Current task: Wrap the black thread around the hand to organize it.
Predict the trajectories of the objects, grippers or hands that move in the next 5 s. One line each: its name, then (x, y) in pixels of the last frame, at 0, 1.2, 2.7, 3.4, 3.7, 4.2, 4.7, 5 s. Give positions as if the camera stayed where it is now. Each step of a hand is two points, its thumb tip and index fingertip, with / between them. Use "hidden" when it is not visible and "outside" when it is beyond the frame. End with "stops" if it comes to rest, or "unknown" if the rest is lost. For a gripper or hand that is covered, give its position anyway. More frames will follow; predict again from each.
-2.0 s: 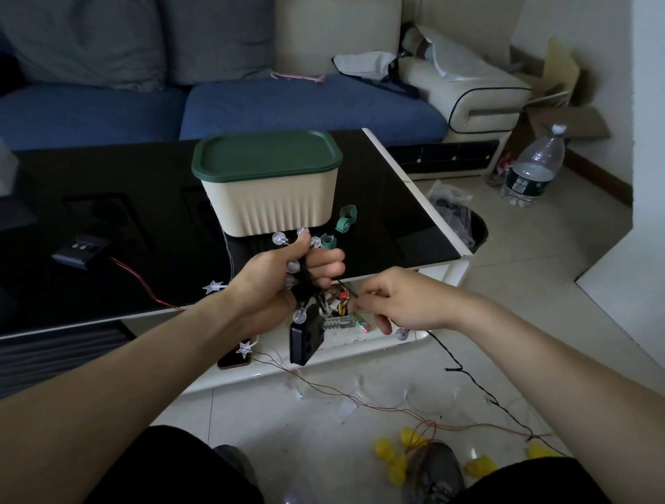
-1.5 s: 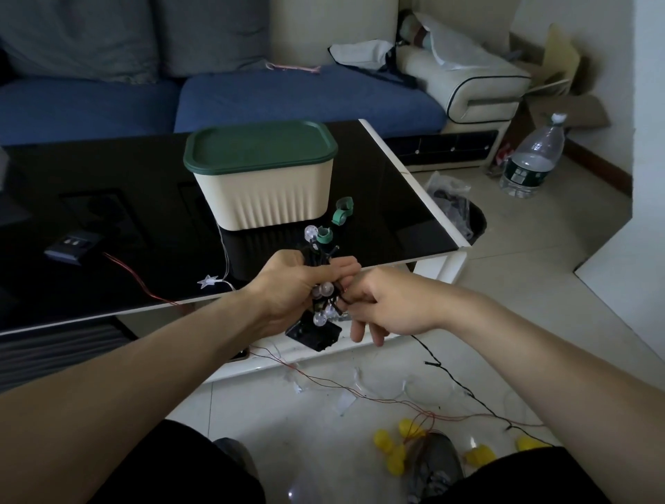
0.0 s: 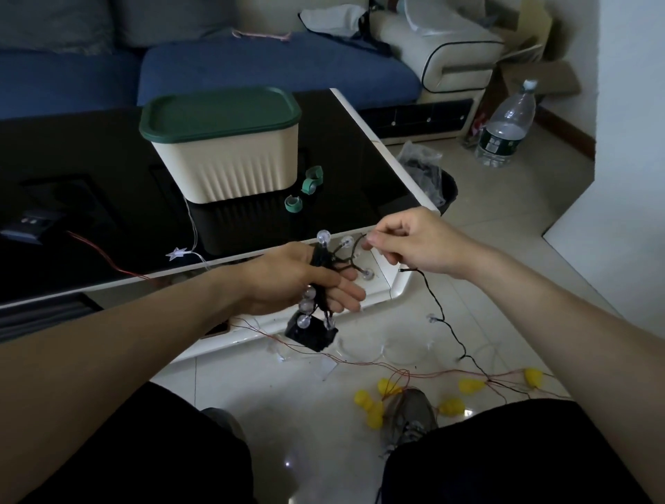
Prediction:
black string lights with clear bulbs: (320, 285) (451, 289) (401, 264) (518, 252) (430, 219) (312, 211) (285, 267) (281, 251)
left hand: (342, 280)/(352, 285) (466, 284)/(465, 293) (381, 274)/(388, 283) (533, 261)/(507, 294) (448, 224)/(440, 259) (332, 213)/(326, 237) (305, 244)/(296, 265) (291, 220)/(286, 230)
right hand: (368, 236)/(366, 248) outside outside (541, 269)/(505, 282) (475, 232)/(465, 247) (373, 205)/(372, 221) (334, 211)/(339, 223) (330, 236)/(340, 260)

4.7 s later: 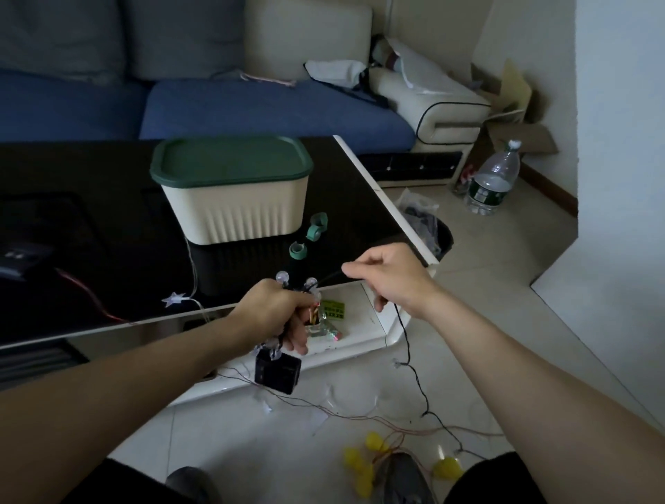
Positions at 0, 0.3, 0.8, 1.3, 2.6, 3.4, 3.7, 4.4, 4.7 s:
black string lights with clear bulbs: (290, 322) (287, 304) (298, 291) (307, 310) (363, 289) (377, 332) (366, 343) (357, 296) (375, 321)
left hand: (312, 298)/(303, 321) (300, 273)/(295, 285) (319, 275)/(326, 277) (342, 269)/(338, 301) (367, 251)/(381, 265) (418, 313)/(407, 341) (402, 332)/(386, 361) (371, 266)/(382, 279) (395, 295)/(407, 309)
right hand: (343, 265)/(347, 278) (338, 290)/(346, 315) (316, 316)/(339, 333) (322, 331)/(331, 306) (401, 323)/(403, 339) (411, 310)/(427, 291) (416, 316)/(429, 312) (396, 328)/(391, 348) (388, 320)/(394, 337)

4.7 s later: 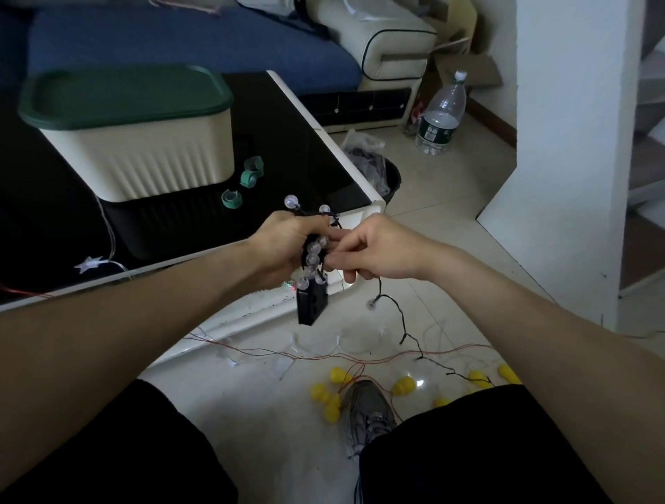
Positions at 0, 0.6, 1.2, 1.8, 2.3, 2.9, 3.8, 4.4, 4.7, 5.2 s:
black string lights with clear bulbs: (314, 260) (304, 261) (301, 256) (317, 277) (311, 268) (306, 252) (304, 259) (297, 256) (273, 226) (293, 249)
left hand: (333, 232)/(344, 243) (340, 224)/(314, 242) (334, 240)/(335, 248) (336, 272)/(349, 285) (330, 256)/(333, 268) (326, 220)/(326, 231) (328, 229)/(340, 255) (327, 223)/(321, 245) (276, 183)/(273, 196) (314, 215)/(327, 226)
right hand: (327, 258)/(334, 273) (362, 281)/(363, 294) (336, 292)/(341, 310) (326, 287)/(340, 281) (345, 263)/(351, 238) (359, 236)/(358, 241) (315, 251)/(325, 249) (340, 222)/(351, 222) (352, 227)/(356, 249) (305, 268)/(319, 281)

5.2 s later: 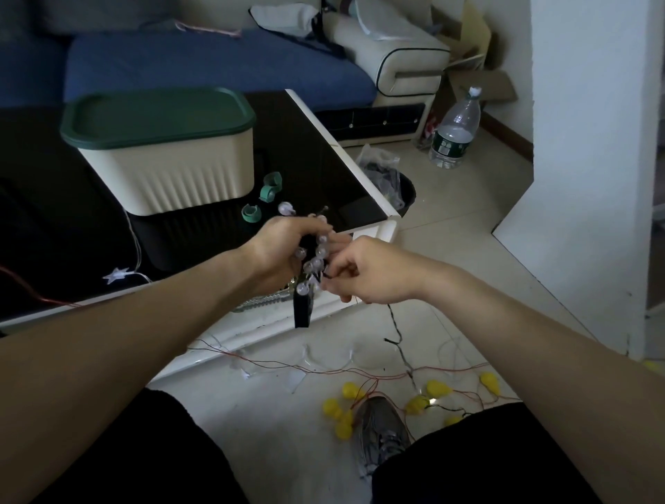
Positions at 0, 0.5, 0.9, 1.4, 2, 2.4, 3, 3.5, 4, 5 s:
black string lights with clear bulbs: (312, 264) (317, 283) (312, 280) (321, 285) (303, 250) (324, 278) (315, 280) (315, 284) (307, 264) (268, 245)
left hand: (333, 230)/(345, 242) (345, 265)/(348, 278) (345, 268)/(317, 275) (354, 273)/(356, 287) (307, 218)/(317, 221) (347, 247)/(344, 267) (357, 246)/(350, 280) (332, 279)/(347, 285) (325, 229)/(315, 245) (276, 224)/(276, 210)
right hand: (323, 282)/(337, 296) (336, 278)/(351, 260) (346, 277)/(353, 267) (354, 258)/(355, 241) (351, 267)/(345, 280) (332, 289)/(344, 306) (331, 273)/(345, 261) (336, 262)/(346, 239) (338, 251)/(348, 269) (311, 267)/(308, 283)

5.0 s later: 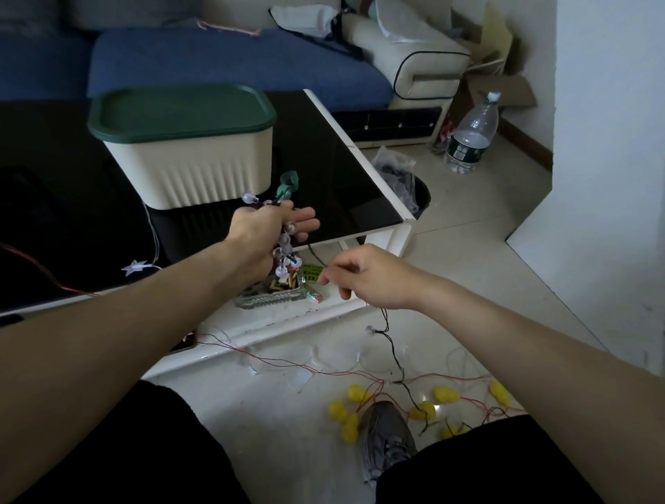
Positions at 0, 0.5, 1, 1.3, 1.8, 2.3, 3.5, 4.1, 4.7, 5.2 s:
black string lights with clear bulbs: (285, 244) (317, 283) (324, 280) (326, 288) (324, 282) (295, 245) (263, 282) (261, 286) (272, 289) (242, 238)
left hand: (293, 223)/(293, 209) (345, 270)/(355, 286) (366, 260)/(332, 285) (363, 272)/(357, 293) (345, 263)/(350, 280) (298, 214)/(301, 219) (289, 267)/(289, 288) (283, 265)/(273, 272) (305, 258)/(284, 279) (244, 202)/(245, 210)
right hand: (326, 268)/(322, 284) (324, 292)/(336, 302) (354, 270)/(358, 265) (354, 260)/(355, 257) (364, 276)/(348, 253) (360, 257)/(365, 273) (310, 272)/(311, 266) (275, 269)/(286, 265) (297, 266)/(311, 265) (313, 251)/(313, 277)

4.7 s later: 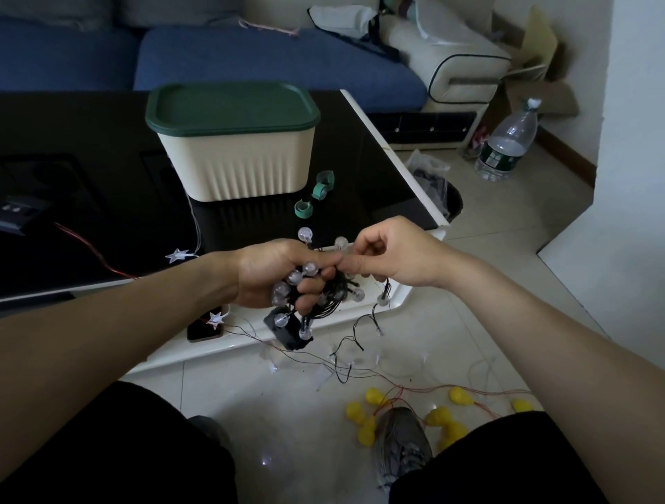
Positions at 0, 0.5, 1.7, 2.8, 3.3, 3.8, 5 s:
black string lights with clear bulbs: (312, 287) (284, 234) (308, 288) (294, 274) (298, 279) (299, 263) (309, 283)
left hand: (347, 258)/(325, 278) (287, 199)/(290, 207) (338, 274)/(330, 300) (318, 265)/(312, 280) (332, 263)/(312, 293) (316, 231)/(310, 246) (337, 262)/(343, 290)
right hand: (337, 265)/(350, 266) (352, 251)/(349, 278) (339, 262)/(345, 261) (302, 277)/(323, 299) (326, 269)/(337, 263) (348, 232)/(368, 263) (310, 283)/(340, 277)

